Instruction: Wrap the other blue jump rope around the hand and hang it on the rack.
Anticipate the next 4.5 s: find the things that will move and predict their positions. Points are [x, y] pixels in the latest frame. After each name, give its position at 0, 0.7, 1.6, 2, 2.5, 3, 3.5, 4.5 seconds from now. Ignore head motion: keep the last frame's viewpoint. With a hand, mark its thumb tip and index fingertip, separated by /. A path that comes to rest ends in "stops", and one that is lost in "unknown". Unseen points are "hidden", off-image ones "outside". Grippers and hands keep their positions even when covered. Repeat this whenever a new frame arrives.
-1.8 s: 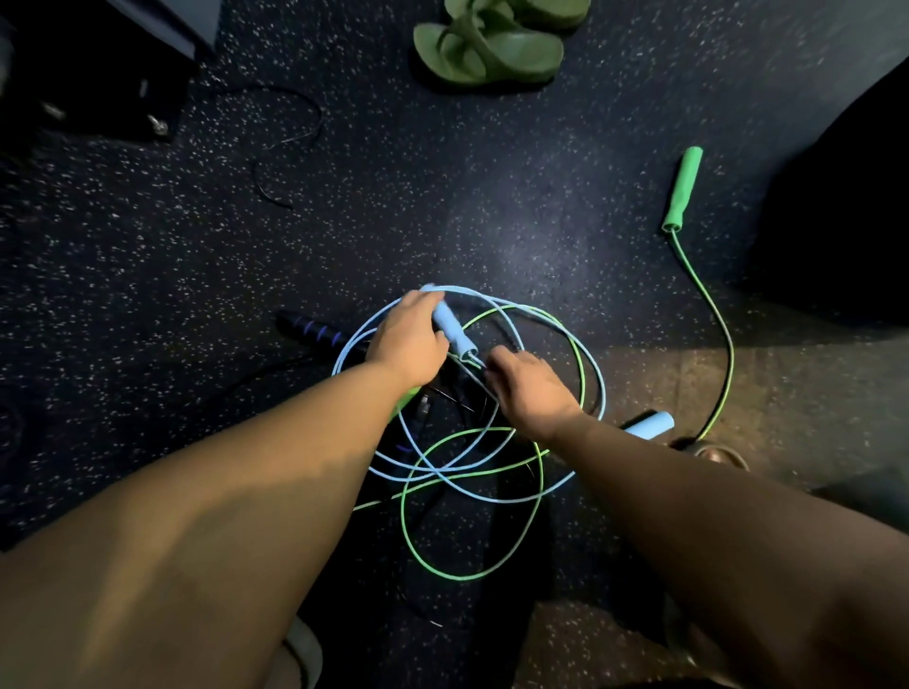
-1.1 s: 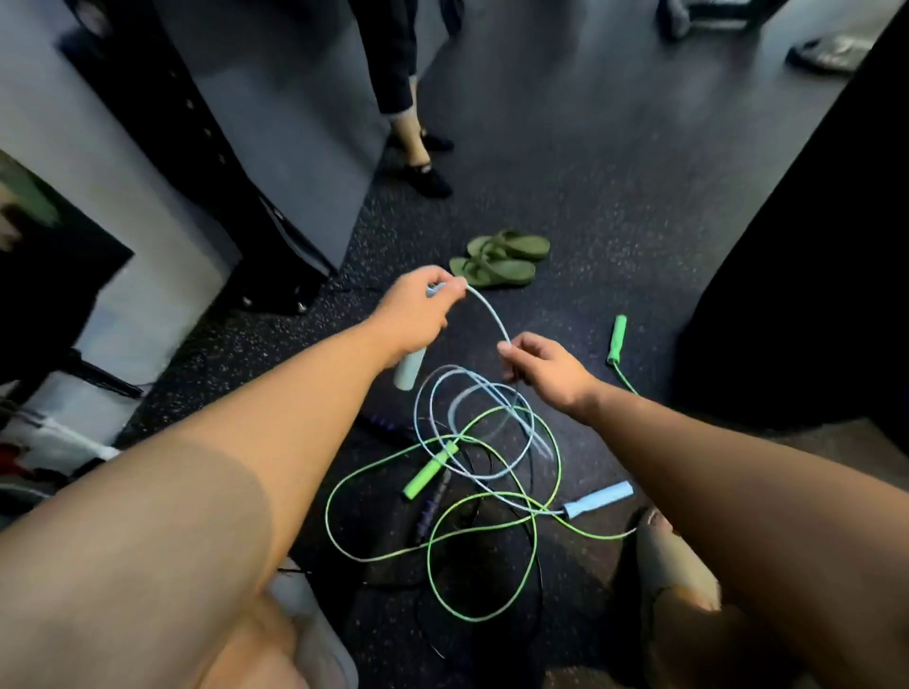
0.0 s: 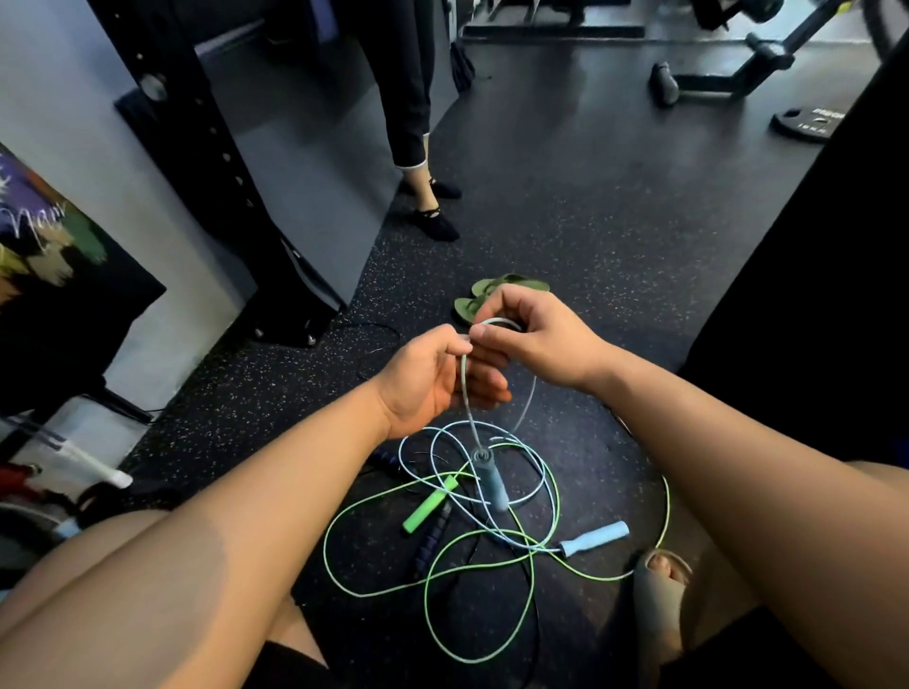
light blue jump rope: [483, 448] [467, 426] [485, 459] [476, 427] [456, 426] [468, 439] [495, 463] [462, 443]
left hand: [472, 345]/[508, 368] [394, 257]/[450, 279] [455, 302]/[502, 411] [381, 260]/[473, 329] [336, 251]/[455, 281] [362, 260]/[445, 301] [462, 301]/[515, 405] [357, 253]/[446, 295]
right hand: [474, 332]/[481, 332] [486, 378]/[476, 384] [472, 378]/[494, 355] [494, 356]/[506, 374] [470, 403]/[495, 414] [462, 387]/[491, 398] [491, 343]/[518, 353] [464, 391]/[467, 412]

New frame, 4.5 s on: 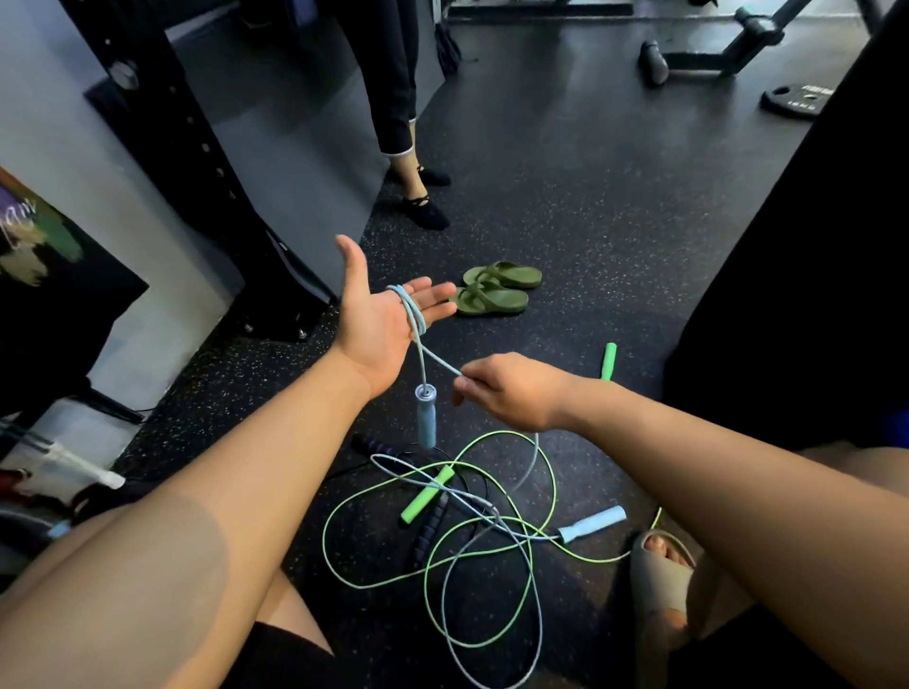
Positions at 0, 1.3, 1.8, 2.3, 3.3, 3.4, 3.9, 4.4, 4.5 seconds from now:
light blue jump rope: [454, 433] [465, 422] [444, 417] [468, 438] [438, 386] [439, 387] [465, 411] [438, 346] [436, 338]
left hand: [340, 242]/[434, 284] [333, 235]/[436, 285] [357, 244]/[428, 292] [447, 281]/[497, 394] [364, 259]/[452, 305] [394, 273]/[465, 330] [428, 280]/[489, 392] [320, 240]/[446, 287] [319, 243]/[445, 280]
right hand: [455, 380]/[460, 401] [474, 376]/[487, 406] [455, 376]/[472, 394] [479, 347]/[501, 350] [459, 392]/[474, 402] [456, 380]/[472, 387] [478, 343]/[512, 352] [479, 349]/[482, 372] [472, 360]/[474, 381]

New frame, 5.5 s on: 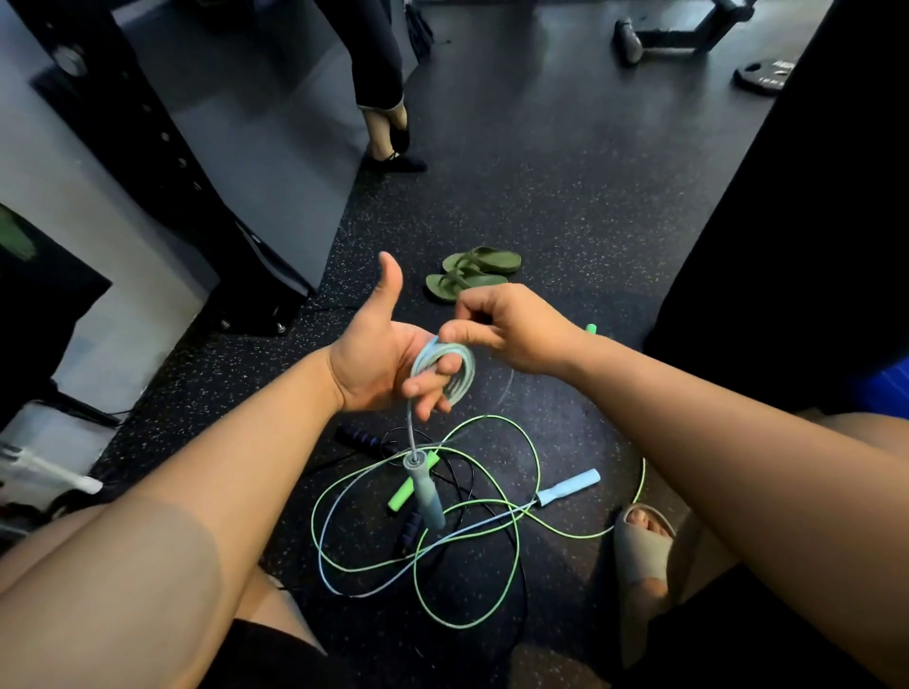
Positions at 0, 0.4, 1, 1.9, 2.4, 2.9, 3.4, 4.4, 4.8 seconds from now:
light blue jump rope: [443, 384] [414, 328] [398, 341] [405, 323] [393, 326] [412, 383] [400, 315] [424, 393] [398, 319]
left hand: [385, 258]/[445, 377] [291, 227]/[414, 297] [370, 247]/[431, 321] [264, 221]/[402, 281] [320, 247]/[416, 290] [392, 258]/[436, 387] [255, 223]/[397, 266] [395, 259]/[432, 386] [272, 220]/[402, 279]
right hand: [439, 329]/[475, 337] [443, 339]/[455, 365] [423, 357]/[437, 364] [434, 345]/[440, 364] [431, 366]/[449, 378] [427, 355]/[444, 342] [431, 365]/[446, 387] [431, 336]/[467, 343] [438, 348]/[445, 377]

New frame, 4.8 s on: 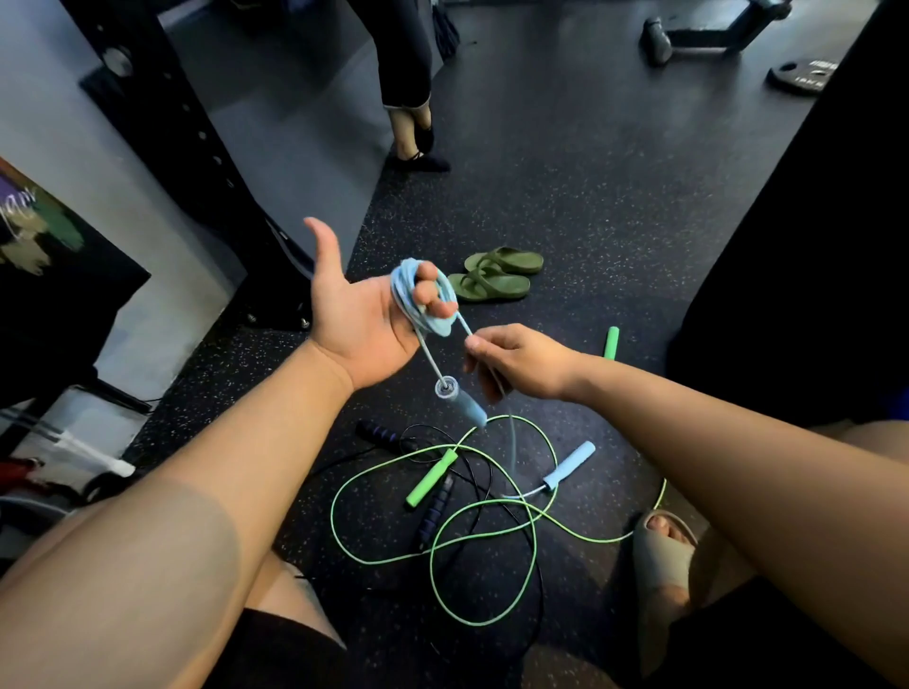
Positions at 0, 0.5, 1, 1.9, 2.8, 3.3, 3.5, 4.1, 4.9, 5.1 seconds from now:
light blue jump rope: [429, 315] [427, 328] [444, 391] [414, 315] [446, 376] [408, 302] [408, 306] [389, 301] [422, 402] [425, 385]
left hand: [313, 215]/[435, 275] [388, 239]/[455, 310] [448, 274]/[471, 406] [330, 233]/[432, 275] [388, 245]/[441, 361] [279, 222]/[403, 262] [291, 223]/[410, 267] [286, 217]/[407, 256] [436, 286]/[445, 402] [440, 280]/[462, 397]
right hand: [466, 345]/[472, 374] [447, 348]/[477, 360] [455, 377]/[486, 348] [450, 367]/[467, 376] [466, 313]/[486, 340] [453, 356]/[439, 370] [445, 374]/[435, 384] [438, 385]/[440, 391] [443, 382]/[444, 364] [447, 377]/[448, 359]

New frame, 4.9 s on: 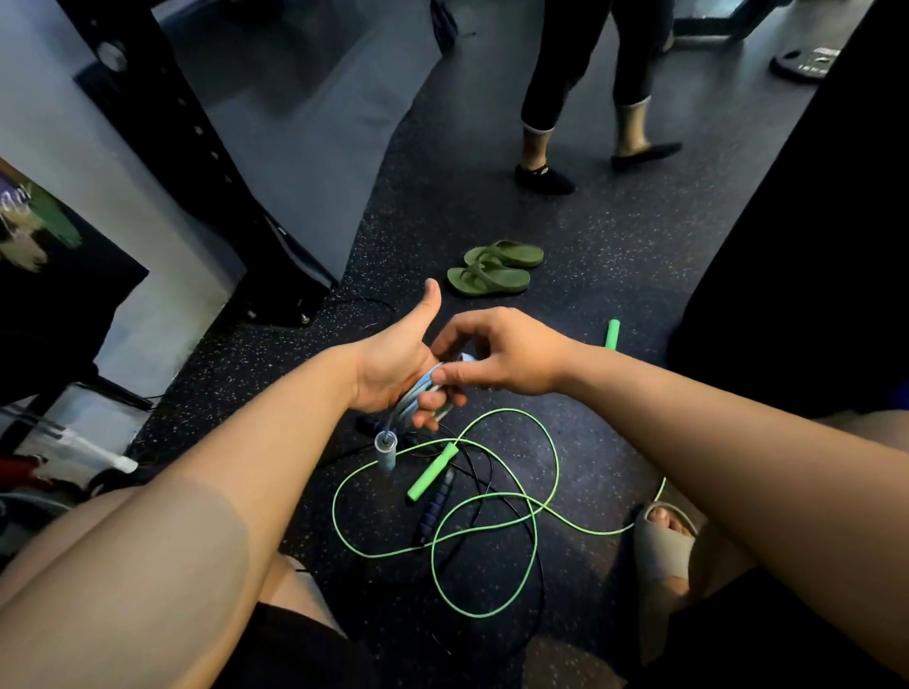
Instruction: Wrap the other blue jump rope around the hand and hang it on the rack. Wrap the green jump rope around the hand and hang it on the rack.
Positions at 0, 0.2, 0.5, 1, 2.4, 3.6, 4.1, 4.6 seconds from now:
light blue jump rope: [419, 395] [421, 379] [396, 338] [413, 340] [149, 403] [48, 523] [43, 527] [27, 521]
left hand: [432, 279]/[441, 395] [436, 272]/[459, 390] [357, 231]/[417, 301] [383, 222]/[412, 319] [48, 401]/[79, 396] outside outside outside
right hand: [440, 375]/[441, 357] [443, 370]/[445, 353] [466, 391]/[469, 387] [466, 364]/[470, 343] [107, 399]/[103, 385] outside outside outside

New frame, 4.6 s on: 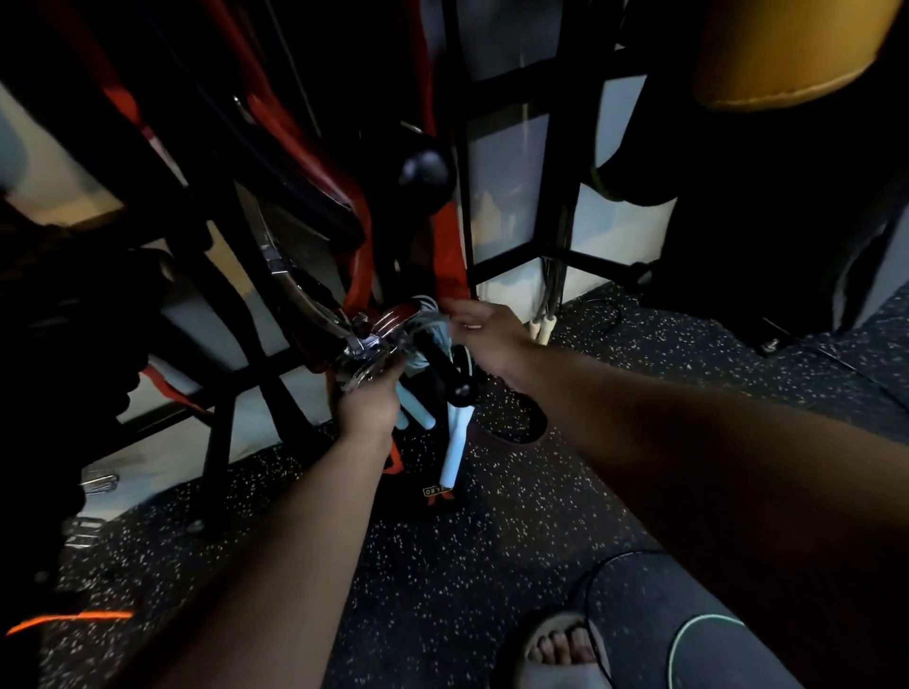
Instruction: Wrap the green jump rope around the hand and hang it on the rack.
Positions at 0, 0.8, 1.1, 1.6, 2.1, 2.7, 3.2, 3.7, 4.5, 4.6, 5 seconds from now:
light blue jump rope: [430, 352] [562, 484] stops
green jump rope: [689, 632] [689, 632] [689, 632] [689, 632] outside outside outside hidden hidden hidden hidden
left hand: [400, 354]/[396, 372] outside outside outside outside outside outside unknown
right hand: [444, 326]/[445, 304] outside outside outside outside outside outside unknown

